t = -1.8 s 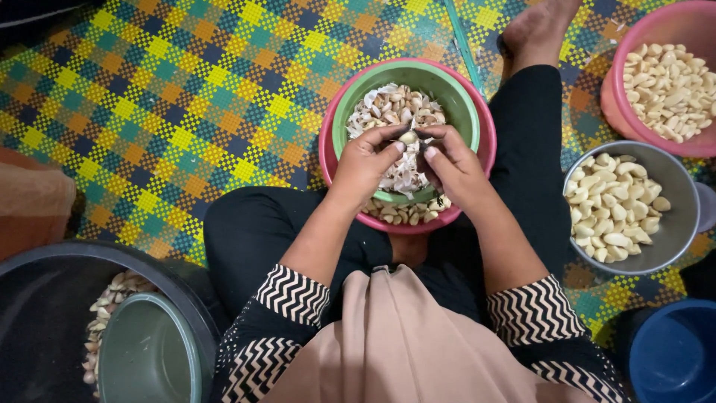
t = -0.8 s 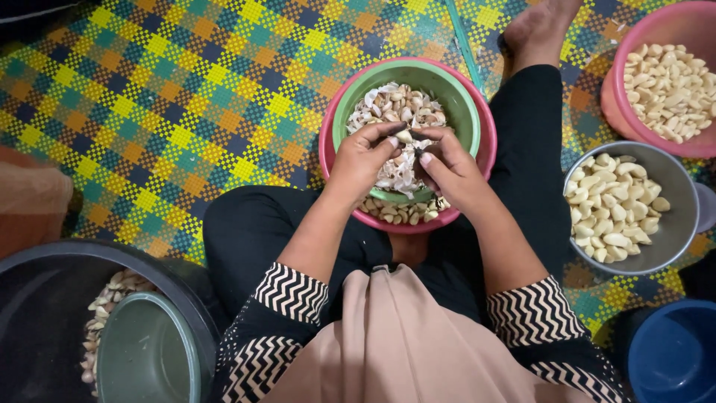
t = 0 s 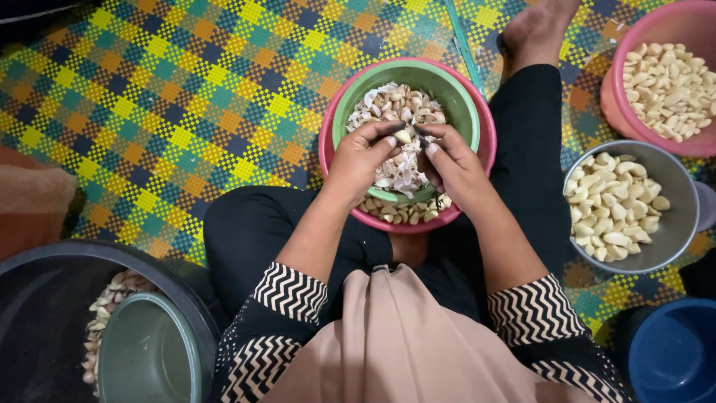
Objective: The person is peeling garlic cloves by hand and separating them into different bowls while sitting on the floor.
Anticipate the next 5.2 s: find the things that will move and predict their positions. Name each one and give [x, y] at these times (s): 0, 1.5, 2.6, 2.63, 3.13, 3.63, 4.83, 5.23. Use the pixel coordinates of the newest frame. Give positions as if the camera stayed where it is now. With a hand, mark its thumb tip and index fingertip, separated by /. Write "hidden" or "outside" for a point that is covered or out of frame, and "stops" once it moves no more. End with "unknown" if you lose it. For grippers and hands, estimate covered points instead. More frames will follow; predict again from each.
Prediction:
green plastic bowl of garlic and skins: [405, 130] [405, 130] [405, 34] [404, 30] [423, 38] stops
dark pink basin of garlic cloves: [407, 146] [407, 146] [404, 61] [403, 56] [416, 78] [416, 78] [430, 54] [418, 62]
small dark-handled knife: [425, 151] [490, 155] [687, 234] [686, 234] [694, 261] outside hidden hidden
garlic clove: [403, 135] [468, 159] hidden hidden hidden hidden hidden hidden
left hand: [395, 141]/[399, 123] [435, 173]/[430, 132] [419, 133]/[439, 113] [419, 129]/[439, 109] [383, 169]/[379, 126] [352, 167]/[328, 132] [319, 45]/[286, 24] [341, 51]/[316, 39]
right hand: [436, 147]/[424, 130] [475, 168]/[490, 139] [672, 237]/[688, 220] [670, 240]/[688, 223] [672, 244]/[691, 211] [438, 174]/[488, 139] [430, 132]/[430, 114] [436, 150]/[431, 139]

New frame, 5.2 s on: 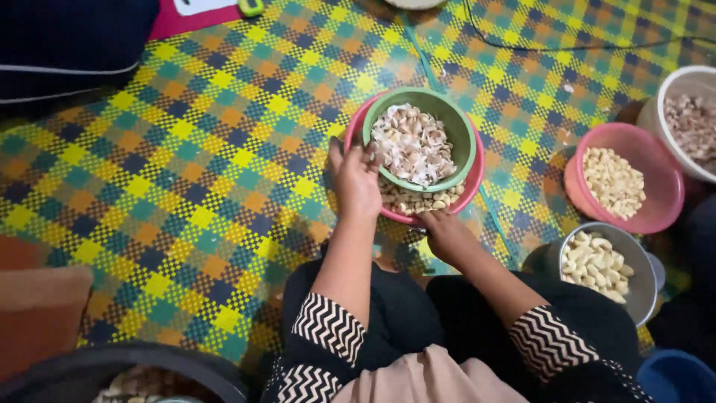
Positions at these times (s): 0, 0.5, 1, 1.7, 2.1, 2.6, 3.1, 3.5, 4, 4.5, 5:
green plastic bowl of garlic and skins: [420, 140] [425, 176] [416, 179] stops
dark pink basin of garlic cloves: [414, 158] [420, 192] [411, 191] stops
small dark-handled knife: hidden [404, 276] [489, 179] [484, 176] [473, 192] [466, 183] [444, 187] [439, 174] hidden hidden hidden
garlic clove: hidden hidden hidden hidden hidden hidden [421, 172] [413, 174] [391, 165] [415, 166] [417, 167]
left hand: [357, 145]/[335, 134] [360, 139]/[347, 120] [414, 165]/[422, 161] [414, 160]/[419, 152] [413, 166]/[421, 161] [413, 167]/[417, 160] [415, 187]/[414, 165] [416, 184]/[411, 166] [391, 168]/[389, 149] [414, 177]/[415, 154] [416, 179]/[415, 158]
right hand: [427, 230]/[423, 219] [415, 282]/[412, 262] [469, 177]/[471, 166] [492, 149]/[483, 143] [476, 169]/[473, 166] [461, 166]/[459, 165] [428, 177]/[428, 169] [423, 174]/[430, 176] [458, 164]/[452, 151] [430, 183]/[426, 161] [430, 181]/[424, 163]

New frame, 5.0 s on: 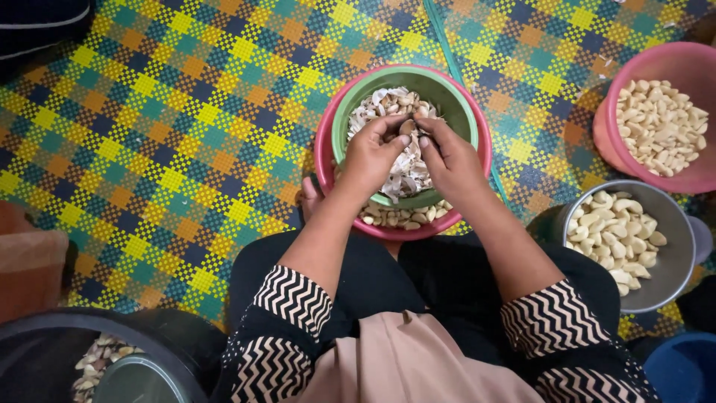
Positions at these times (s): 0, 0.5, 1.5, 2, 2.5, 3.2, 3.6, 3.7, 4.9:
left hand: [408, 140]/[406, 115] [405, 139]/[409, 115] [411, 136]/[404, 110] [408, 136]/[406, 113] [394, 127]/[396, 101] [403, 129]/[401, 108] stops
right hand: [421, 143]/[414, 121] [427, 136]/[419, 117] [423, 147]/[423, 121] [425, 142]/[417, 121] [436, 139]/[434, 130] [427, 139]/[419, 120] [427, 139]/[420, 119] [428, 139]/[420, 119] [422, 147]/[421, 118]

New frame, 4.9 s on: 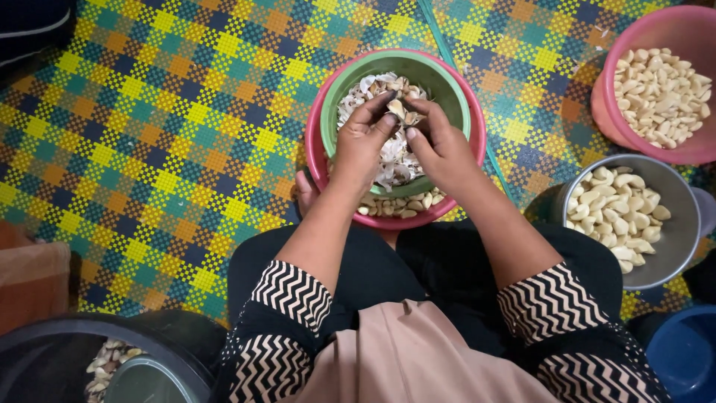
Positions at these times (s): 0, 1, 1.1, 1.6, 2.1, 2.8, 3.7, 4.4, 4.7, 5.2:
metal pot of peeled garlic: [631, 222] [631, 222] [631, 222] [631, 222] [631, 222] [631, 222] [589, 182] [563, 154] stops
small dark-handled knife: hidden hidden hidden hidden hidden [673, 153] [639, 236] [575, 82] [447, 125] [440, 100]
left hand: [393, 117]/[387, 94] [391, 118]/[389, 97] [383, 116]/[381, 94] [390, 116]/[384, 90] [400, 128]/[390, 91] [387, 118]/[378, 76] [377, 120]/[360, 78] [378, 125]/[381, 122] [390, 106]/[397, 104] [391, 108]/[399, 85]
right hand: [411, 135]/[409, 105] [429, 119]/[417, 106] [430, 119]/[418, 111] [417, 133]/[414, 103] [437, 119]/[430, 99] [655, 167]/[683, 136] [628, 223]/[640, 223] [551, 89]/[558, 81] [438, 136]/[442, 119] [440, 110]/[432, 96]

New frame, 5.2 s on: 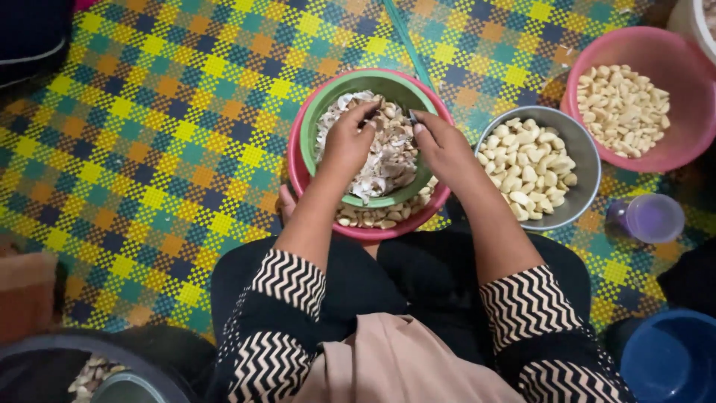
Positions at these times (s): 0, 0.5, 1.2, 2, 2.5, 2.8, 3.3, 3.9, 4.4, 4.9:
small dark-handled knife: [415, 121] [382, 148] hidden hidden hidden [397, 134] [379, 146] [378, 146] [380, 147] [452, 131]
garlic clove: [370, 118] [365, 136] [369, 141] [375, 136] [378, 138] [367, 137] [365, 138] [363, 137] [365, 137] [354, 135]
left hand: [369, 127]/[376, 105] [365, 147]/[359, 125] [373, 152]/[370, 126] [370, 148]/[372, 133] [368, 143]/[375, 135] [358, 141]/[362, 126] [357, 139]/[362, 124] [358, 139]/[361, 122] [368, 143]/[362, 124] [353, 143]/[344, 116]
right hand: [416, 130]/[408, 117] [393, 156]/[379, 134] [389, 153]/[380, 133] [394, 149]/[385, 131] [397, 145]/[388, 126] [395, 151]/[391, 135] [386, 158]/[377, 137] [383, 158]/[375, 137] [379, 155]/[375, 136] [404, 136]/[392, 127]

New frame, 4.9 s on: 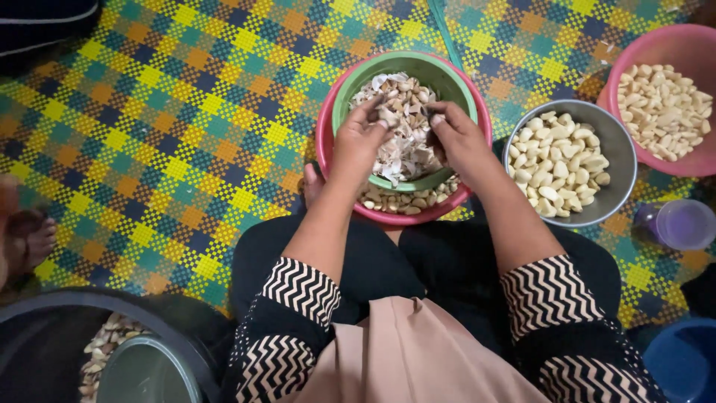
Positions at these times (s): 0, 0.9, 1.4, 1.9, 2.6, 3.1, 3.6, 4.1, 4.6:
green plastic bowl of garlic and skins: [405, 121] [503, 115] [650, 297] [613, 204] [405, 110] [400, 117] [400, 119] [409, 113] [405, 117]
small dark-handled knife: [488, 116] [617, 100] [682, 139] outside [564, 117] [433, 102] [449, 200] [443, 202] hidden
garlic clove: [386, 116] hidden hidden hidden hidden [388, 92] [389, 96] [390, 100] [391, 104]
left hand: [384, 124]/[378, 97] [410, 134]/[407, 107] [560, 331]/[588, 305] [512, 243]/[530, 210] [353, 106]/[342, 81] [385, 102]/[378, 78] [346, 110]/[333, 92] [353, 100]/[337, 79] [385, 113]/[380, 90]
right hand: [438, 119]/[426, 110] [585, 117]/[603, 90] unknown

